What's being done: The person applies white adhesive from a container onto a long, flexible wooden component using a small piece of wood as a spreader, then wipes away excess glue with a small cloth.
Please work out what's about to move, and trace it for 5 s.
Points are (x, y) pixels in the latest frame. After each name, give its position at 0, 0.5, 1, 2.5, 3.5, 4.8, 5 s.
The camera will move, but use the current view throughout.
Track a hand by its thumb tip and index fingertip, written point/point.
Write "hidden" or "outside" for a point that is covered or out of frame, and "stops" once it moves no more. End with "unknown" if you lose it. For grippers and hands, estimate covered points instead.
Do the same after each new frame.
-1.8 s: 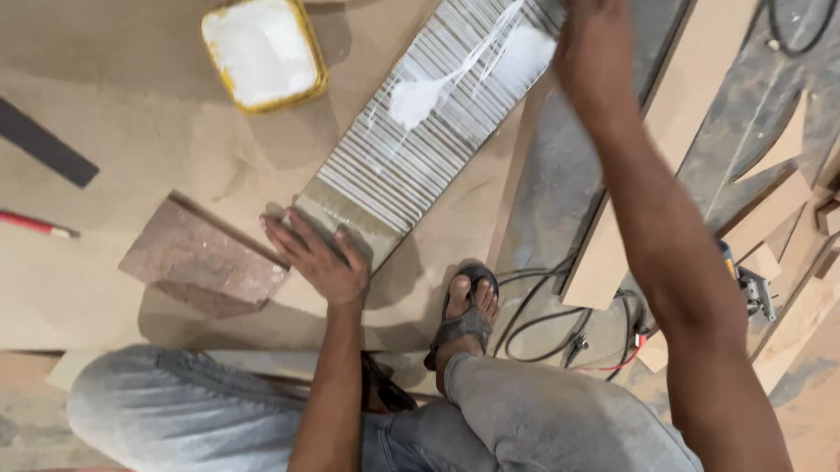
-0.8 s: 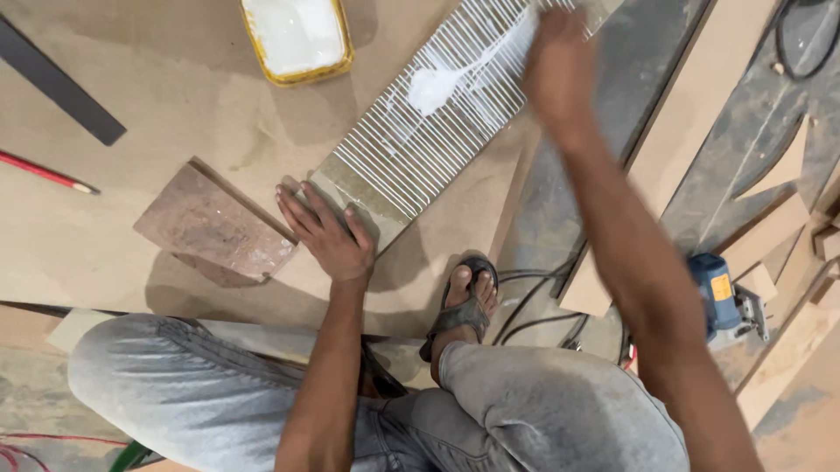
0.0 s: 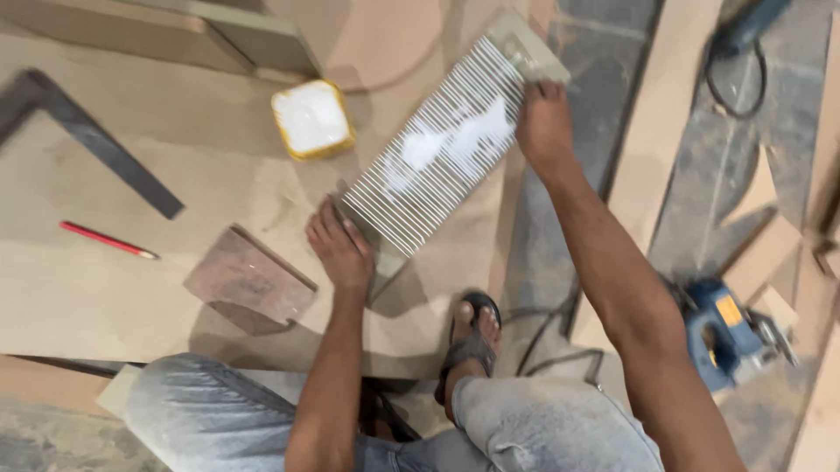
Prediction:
long grooved wooden panel: (437, 148) (441, 151) (442, 155) (453, 134) (437, 136) (433, 123) (426, 126)
small wooden glue spreader: (521, 87) (514, 91) (539, 66) (453, 118) (472, 47) (427, 82) (434, 73)
left hand: (349, 222)/(330, 200) (355, 222)/(335, 198) (355, 225)/(335, 201) (399, 104)/(406, 108) (390, 106)/(408, 109) (379, 98)/(398, 101) (380, 104)/(398, 107)
right hand: (528, 108)/(527, 94) (525, 109)/(520, 92) (542, 85)/(540, 73) (472, 138)/(462, 118) (485, 65)/(476, 47) (453, 91)/(444, 75) (475, 41)/(469, 18)

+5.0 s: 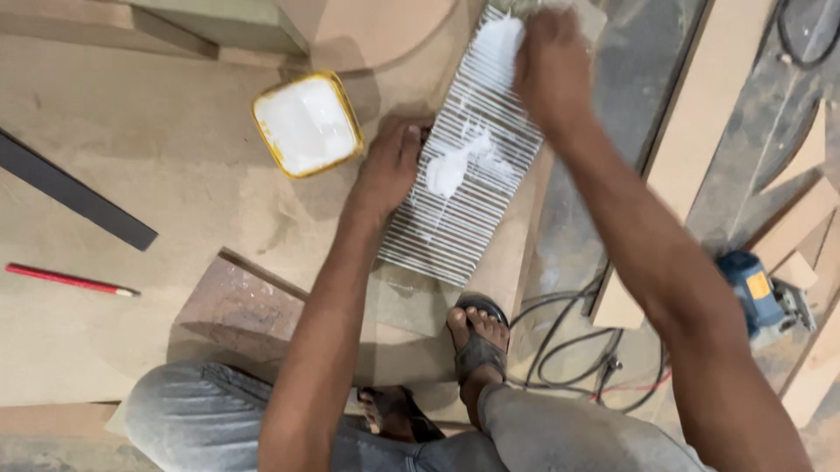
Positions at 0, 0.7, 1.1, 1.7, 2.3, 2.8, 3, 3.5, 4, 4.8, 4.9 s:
small wooden glue spreader: (477, 89) (509, 47) (481, 43) (491, 38) (501, 32) (427, 114) (517, 46) (514, 86) (544, 121) (494, 158) (556, 69)
left hand: (412, 129)/(430, 126) (409, 133)/(425, 127) (407, 132)/(424, 128) (411, 132)/(428, 125) (404, 137)/(416, 120) (398, 125)/(401, 93) (399, 125)/(400, 95) (401, 124)/(404, 95) (400, 122)/(405, 93) (397, 120)/(401, 91) (399, 130)/(404, 99)
right hand: (531, 46)/(525, 18) (507, 89)/(498, 61) (487, 65)/(479, 44) (522, 65)/(514, 48) (498, 96)/(489, 78) (461, 132)/(452, 115) (537, 72)/(523, 46) (532, 114)/(519, 91) (564, 139)/(557, 121) (534, 161)/(519, 138) (562, 104)/(552, 78)

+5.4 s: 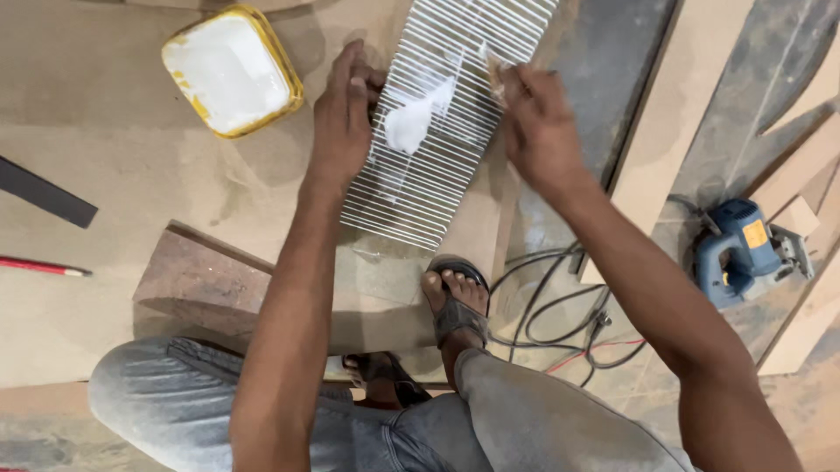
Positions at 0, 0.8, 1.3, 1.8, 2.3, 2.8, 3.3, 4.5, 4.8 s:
long grooved wooden panel: (446, 102) (443, 153) (435, 157) (421, 156) (438, 139) stops
small wooden glue spreader: (493, 71) (485, 138) (499, 104) (474, 147) (451, 187) (421, 184) (459, 82) (417, 115) (394, 138)
left hand: (357, 90)/(357, 55) (341, 168)/(341, 145) (345, 197)/(334, 165) (369, 185)/(343, 145) (350, 182)/(352, 158) (355, 188)/(354, 157) (342, 197)/(339, 164) (340, 202)/(327, 152) (338, 187)/(329, 147)
right hand: (510, 134)/(501, 107) (505, 190)/(487, 161) (517, 125)/(510, 101) (494, 117)/(493, 112) (468, 197)/(461, 176) (453, 199)/(432, 176) (483, 110)/(468, 87) (439, 148)/(419, 127) (428, 163)/(405, 139)

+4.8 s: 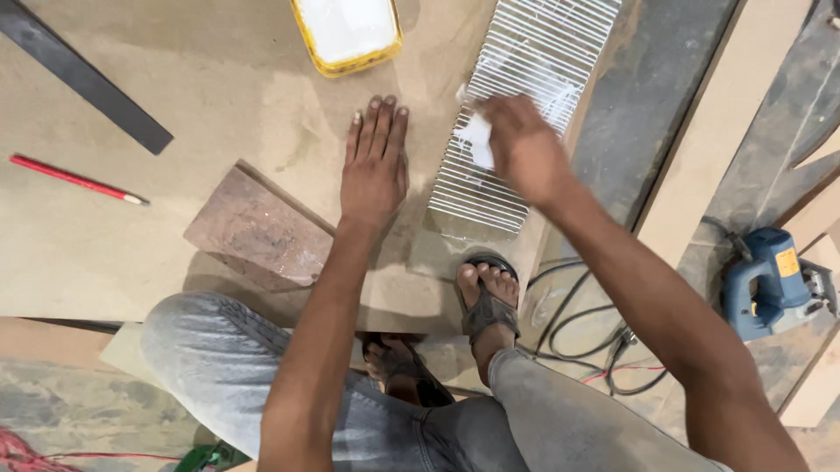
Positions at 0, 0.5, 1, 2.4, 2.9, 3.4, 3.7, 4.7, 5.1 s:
small wooden glue spreader: (470, 102) (501, 86) (457, 187) (511, 143) (578, 57) (535, 109) (537, 102) (569, 30) outside
right hand: (497, 134)/(482, 104) (515, 108)/(506, 84) (480, 196)/(465, 179) (537, 150)/(524, 131) (584, 89)/(573, 74) (552, 150)/(538, 134) (550, 135)/(534, 121) (582, 23)/(578, 10) (596, 20)/outside

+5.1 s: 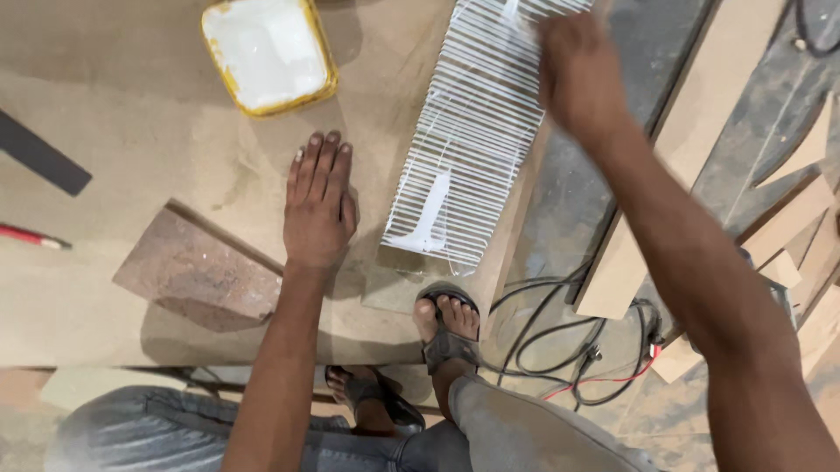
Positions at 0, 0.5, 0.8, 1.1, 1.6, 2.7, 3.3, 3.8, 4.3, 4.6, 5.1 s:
small wooden glue spreader: (535, 26) (489, 108) (507, 59) (475, 141) (470, 163) (444, 131) (390, 167) (502, 74) (447, 125) (444, 110) (391, 178)
right hand: (548, 50)/(540, 29) (512, 135)/(500, 107) (531, 94)/(530, 89) (504, 158)/(493, 154) (497, 184)/(481, 167) (473, 162)/(455, 137) (425, 191)/(403, 168) (516, 127)/(506, 99) (475, 162)/(457, 135) (463, 169)/(445, 143) (432, 190)/(416, 170)

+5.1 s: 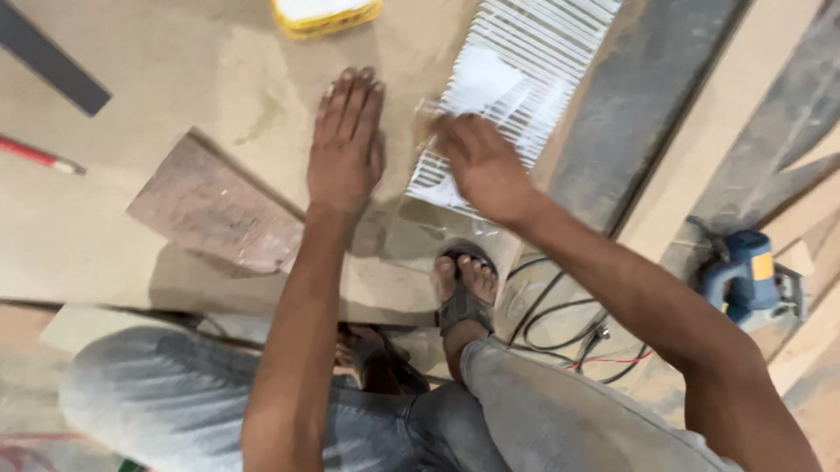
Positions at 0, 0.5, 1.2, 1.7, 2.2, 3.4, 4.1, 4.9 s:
long grooved wooden panel: (512, 81) (512, 81) (512, 81) (512, 81) (512, 81) outside outside outside
small wooden glue spreader: (428, 125) (476, 118) (492, 176) (500, 189) (538, 134) (565, 62) (506, 149) (480, 123)
left hand: (371, 131)/(377, 85) (367, 133)/(374, 83) (364, 130)/(375, 83) (368, 143)/(374, 98) (403, 272)/(408, 226) (427, 165)/(424, 138) stops
right hand: (469, 141)/(455, 119) (496, 138)/(479, 113) (528, 166)/(516, 150) (526, 200)/(499, 181) (557, 160)/(542, 135) (578, 97)/(571, 59) (523, 181)/(517, 154) (502, 150)/(494, 129)

